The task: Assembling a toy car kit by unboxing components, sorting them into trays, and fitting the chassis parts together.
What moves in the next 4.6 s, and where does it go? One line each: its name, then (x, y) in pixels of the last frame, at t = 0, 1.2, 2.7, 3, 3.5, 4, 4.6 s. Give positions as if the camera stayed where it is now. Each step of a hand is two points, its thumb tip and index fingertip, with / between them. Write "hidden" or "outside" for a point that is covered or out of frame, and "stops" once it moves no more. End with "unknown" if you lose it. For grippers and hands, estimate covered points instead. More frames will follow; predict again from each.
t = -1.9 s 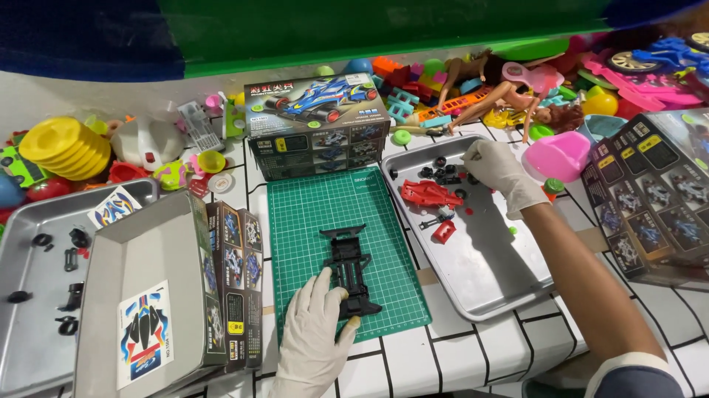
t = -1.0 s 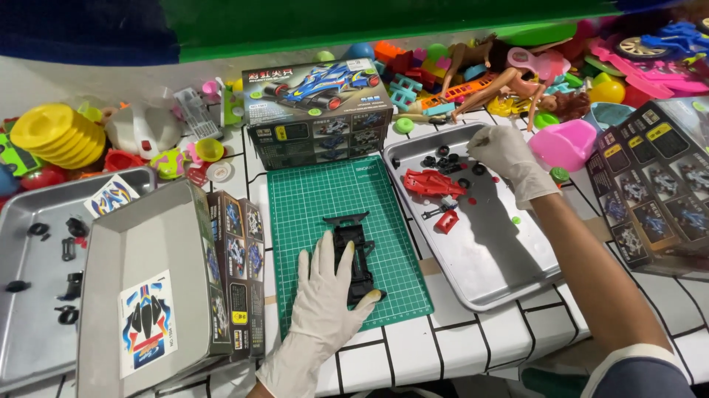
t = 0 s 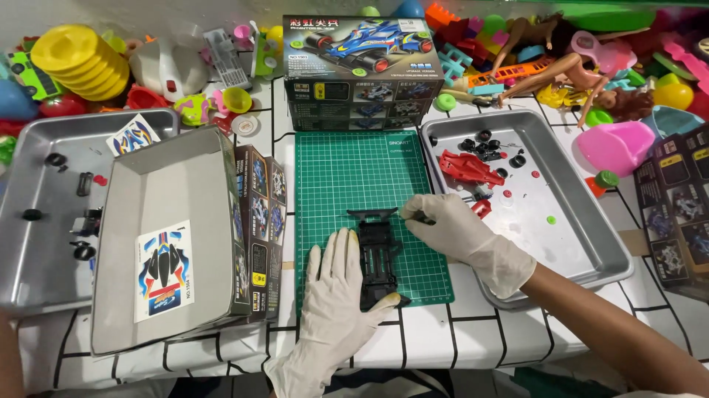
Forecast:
right hand: (407, 223)/(402, 217) (381, 232)/(385, 216) (370, 251)/(372, 235) (370, 248)/(372, 226) (370, 247)/(372, 233) (382, 246)/(365, 233) (394, 234)/(368, 225)

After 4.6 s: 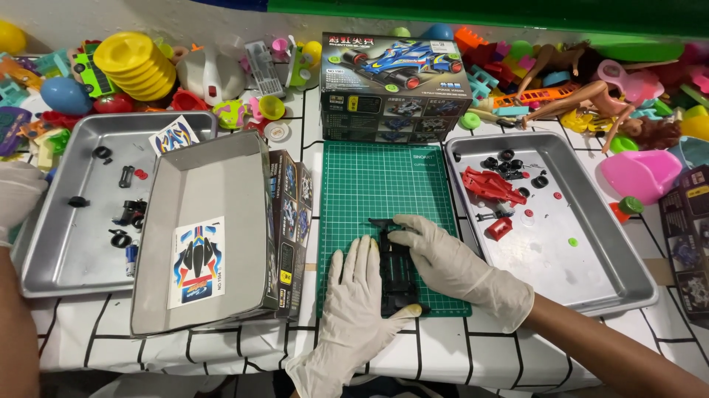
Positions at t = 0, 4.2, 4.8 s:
right hand: (417, 245)/(393, 234) (483, 234)/(476, 212) (529, 238)/(516, 216)

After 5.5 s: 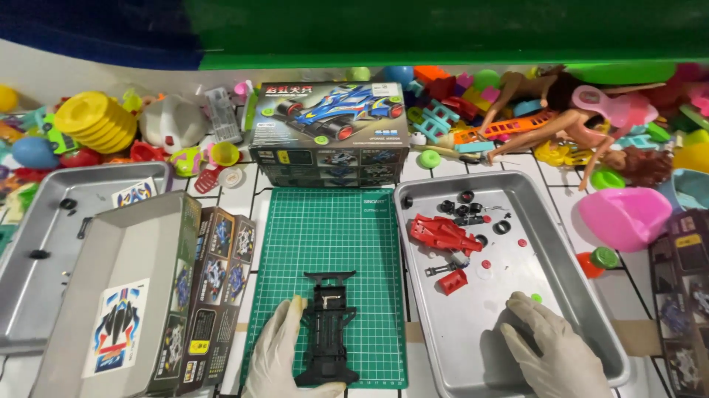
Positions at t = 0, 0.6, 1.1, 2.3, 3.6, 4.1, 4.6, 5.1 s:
red car body shell: (443, 235) (443, 235) (443, 235) (443, 235) (444, 248) (467, 291) (482, 328) (516, 333)
left hand: (344, 379)/(295, 295) (347, 383)/(301, 299) (346, 386)/(299, 302) (352, 371)/(308, 296) (318, 316)/(313, 305) (308, 312)/(311, 304) (309, 322)/(309, 305) (311, 315)/(312, 307)
right hand: (507, 330)/(509, 303) (507, 325)/(510, 297) (507, 321)/(510, 298) (504, 327)/(504, 307) (472, 268)/(473, 243) (512, 310)/(498, 274) (498, 313)/(477, 308) (470, 274)/(465, 261)

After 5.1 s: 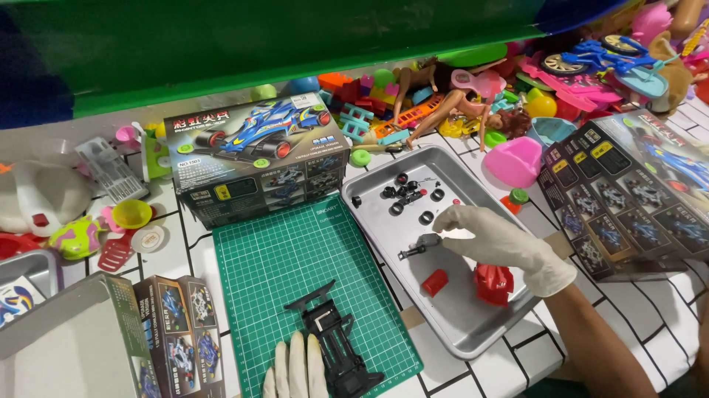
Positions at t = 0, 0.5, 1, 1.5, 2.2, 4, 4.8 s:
left hand: (315, 346)/(312, 338) (314, 354)/(309, 339) (314, 354)/(310, 341) (310, 351)/(309, 340) (332, 366)/(309, 341) outside/(307, 342) outside/(305, 344)
right hand: (446, 244)/(435, 235) (434, 190)/(410, 172) (448, 180)/(428, 172) (430, 186)/(402, 177) (414, 174)/(409, 183) (355, 301)/(345, 304) (357, 315)/(357, 337)

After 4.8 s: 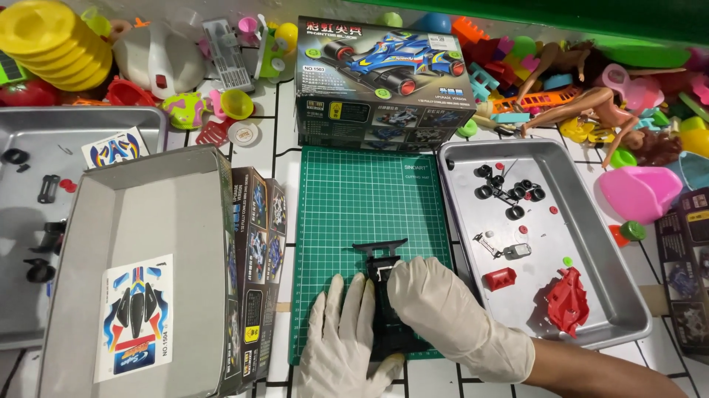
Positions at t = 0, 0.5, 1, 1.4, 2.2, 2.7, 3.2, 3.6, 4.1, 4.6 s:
right hand: (429, 275)/(419, 296) (425, 272)/(416, 295) (409, 266)/(406, 271) (397, 263)/(416, 279) (395, 261)/(411, 279) (405, 256)/(410, 274) (422, 271)/(411, 295) (391, 276)/(401, 278) (399, 274)/(386, 260) (394, 278)/(372, 259)

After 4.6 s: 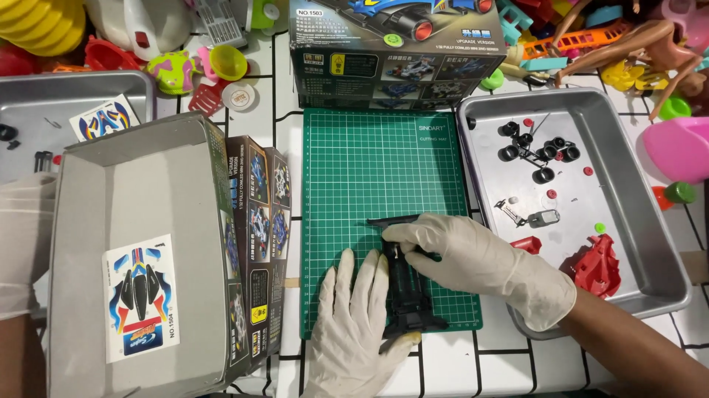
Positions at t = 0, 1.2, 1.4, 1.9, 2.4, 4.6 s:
small silver motor: (544, 219) (544, 219) (544, 219) (544, 219) (544, 219) (545, 187)
left hand: (426, 335)/(380, 259) (423, 334)/(379, 255) (423, 333)/(380, 255) (422, 334)/(379, 256) (421, 333)/(378, 257) (389, 337)/(391, 294)
right hand: (408, 253)/(384, 233) (407, 257)/(388, 234) (410, 260)/(389, 227) (411, 250)/(391, 226) (409, 263)/(387, 228) (530, 204)/(527, 191)

